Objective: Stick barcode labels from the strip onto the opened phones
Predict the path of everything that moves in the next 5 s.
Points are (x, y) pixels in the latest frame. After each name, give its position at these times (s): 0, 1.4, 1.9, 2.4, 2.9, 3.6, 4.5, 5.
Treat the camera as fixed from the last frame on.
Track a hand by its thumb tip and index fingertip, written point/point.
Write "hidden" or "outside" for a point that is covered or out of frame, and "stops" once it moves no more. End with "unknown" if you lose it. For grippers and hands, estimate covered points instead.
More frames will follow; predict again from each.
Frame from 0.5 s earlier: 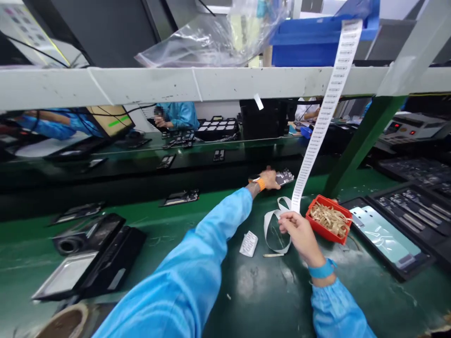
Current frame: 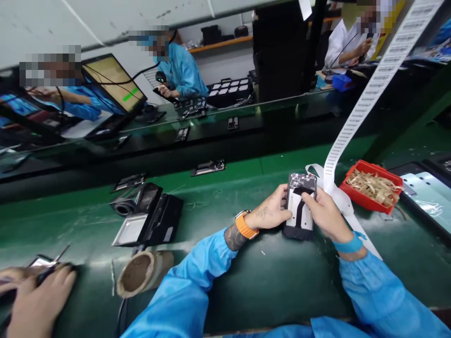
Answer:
opened black phone: (300, 206) (276, 200) (285, 211) (299, 192) (310, 177) (293, 210) (295, 210) (267, 192)
long white barcode label strip: (356, 117) (356, 117) (356, 117) (356, 117) (356, 117) (353, 105) (355, 110) (336, 123)
left hand: (297, 215)/(300, 188) (269, 170)/(285, 182) (277, 176)/(292, 197) unknown
right hand: (301, 191)/(297, 185) (303, 207)/(304, 212) (286, 207)/(280, 205) (303, 203)/(304, 211) (387, 174)/(389, 180) (328, 193)/(323, 186) (333, 191)/(331, 191) (338, 184)/(338, 183)

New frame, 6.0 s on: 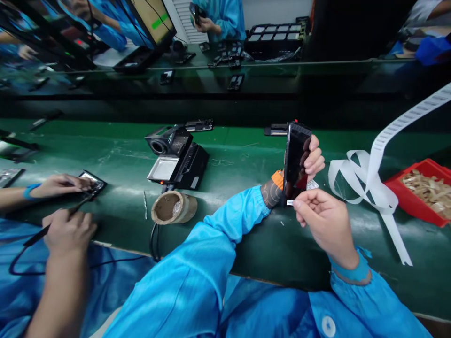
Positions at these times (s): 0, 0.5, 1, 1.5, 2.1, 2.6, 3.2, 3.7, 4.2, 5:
opened black phone: (296, 164) (281, 148) (307, 186) (308, 189) (315, 187) (318, 188) (316, 192) (308, 187) (317, 192) (315, 193)
left hand: (310, 140)/(311, 149) (265, 116)/(283, 130) (322, 184)/(329, 185) (326, 191)/(335, 189) (331, 199)/(346, 176) (331, 201)/(349, 181) (340, 185)/(340, 194) (322, 146)/(327, 165) (342, 157)/(333, 162) (346, 158)/(334, 163)
right hand: (292, 200)/(295, 205) (323, 181)/(325, 180) (338, 177)/(335, 182) (338, 193)/(330, 180) (351, 184)/(347, 184) (353, 187)/(350, 191) (350, 187)/(345, 190) (332, 186)/(334, 190) (325, 187)/(329, 193) (327, 189)/(332, 195)

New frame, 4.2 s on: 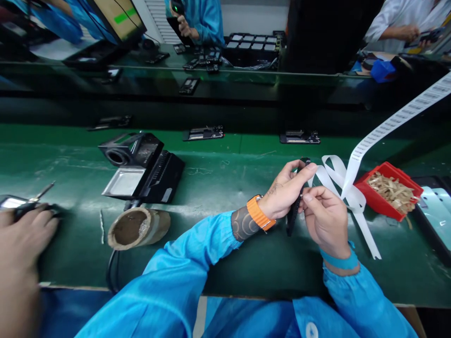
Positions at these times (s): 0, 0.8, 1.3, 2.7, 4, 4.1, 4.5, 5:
opened black phone: (296, 199) (294, 200) (294, 203) (301, 185) hidden hidden hidden hidden
opened black phone: (300, 137) (300, 137) (300, 137) (300, 137) (300, 137) (396, 109) (429, 107) (332, 198)
long white barcode label strip: (391, 123) (391, 123) (391, 123) (391, 123) outside outside outside (427, 105)
left hand: (316, 164)/(309, 169) (320, 165)/(310, 170) (322, 169)/(313, 170) (324, 181)/(302, 152) unknown
right hand: (302, 194)/(307, 199) (305, 196)/(310, 201) (302, 198)/(307, 204) (297, 203)/(301, 206) (350, 189)/(347, 190) (343, 187)/(339, 190) (350, 181)/(349, 177) unknown

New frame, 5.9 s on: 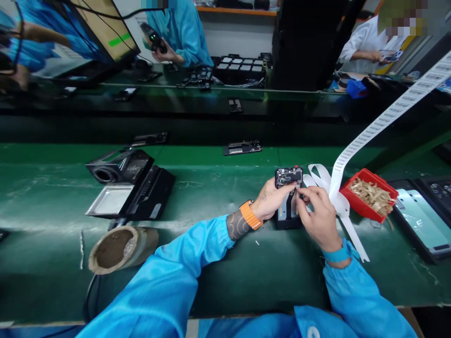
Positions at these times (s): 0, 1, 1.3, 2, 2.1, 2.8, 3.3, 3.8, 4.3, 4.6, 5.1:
opened black phone: (288, 197) (286, 202) (293, 207) (289, 181) (288, 178) (310, 187) (309, 212) (279, 193) (268, 188) (268, 189) (267, 169)
long white barcode label strip: (373, 129) (373, 129) (373, 129) (373, 129) (373, 129) (428, 84) (419, 92) (365, 147) stops
small white barcode label: hidden hidden hidden hidden hidden hidden hidden (324, 204) (265, 225) (264, 224) (290, 191)
tan adhesive backing strip: hidden (281, 208) (288, 217) (298, 217) hidden hidden hidden hidden hidden hidden hidden
left hand: (299, 183)/(297, 179) (282, 166)/(297, 188) (294, 172)/(303, 196) unknown
right hand: (301, 200)/(296, 192) (313, 200)/(315, 204) (294, 201)/(288, 200) (316, 201)/(315, 207) (359, 189)/(356, 192) (356, 187)/(354, 178) (349, 197)/(345, 196) (325, 204)/(326, 200) (268, 221)/(273, 225) (266, 221)/(274, 227) (306, 197)/(306, 201)

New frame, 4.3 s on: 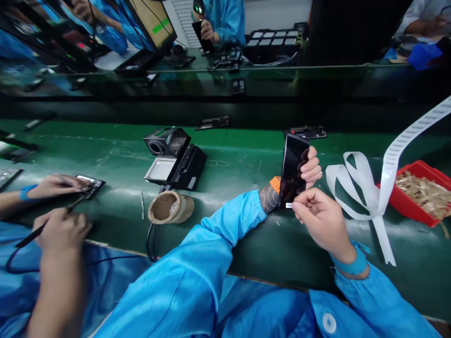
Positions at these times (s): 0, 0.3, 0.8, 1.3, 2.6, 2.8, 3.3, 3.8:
opened black phone: (293, 172) (293, 173) (295, 152) (300, 167) (307, 167) (301, 172) (326, 166) (311, 172)
small white barcode label: (289, 205) (288, 204) (318, 176) hidden (299, 199) (294, 201) hidden hidden
left hand: (307, 153)/(309, 158) (302, 148)/(307, 157) (268, 120)/(297, 126) (276, 132)/(314, 141) (289, 137)/(324, 144) (283, 135)/(325, 138) (295, 135)/(303, 138) (302, 146)/(333, 153)
right hand: (292, 202)/(297, 207) (290, 201)/(298, 209) (335, 184)/(335, 189) (332, 186)/(331, 189) (292, 205)/(297, 189) (301, 206)/(306, 190) (354, 181)/(343, 171) (313, 193)/(312, 192)

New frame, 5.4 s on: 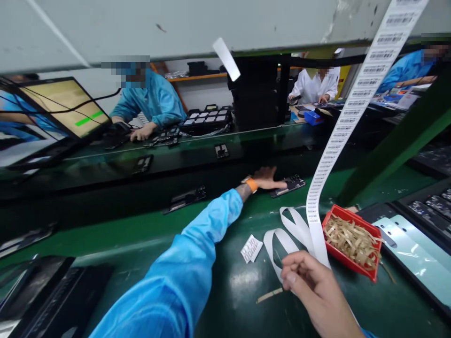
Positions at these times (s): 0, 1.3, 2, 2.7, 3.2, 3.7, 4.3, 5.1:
opened black phone: (289, 185) (261, 277) (261, 277) (260, 285) (256, 290) (257, 277) (290, 229) (262, 282)
long white barcode label strip: (342, 131) (342, 131) (342, 131) (342, 131) (342, 131) (342, 131) (342, 131) (324, 157)
tan adhesive backing strip: hidden hidden hidden (242, 321) (242, 321) outside hidden hidden
right hand: (285, 267)/(279, 269) (270, 282)/(272, 269) (265, 285)/(263, 290) (251, 303)/(242, 305) (248, 295)/(243, 301) (268, 303)/(271, 318) (367, 219)/(366, 228) (295, 272)/(287, 264)

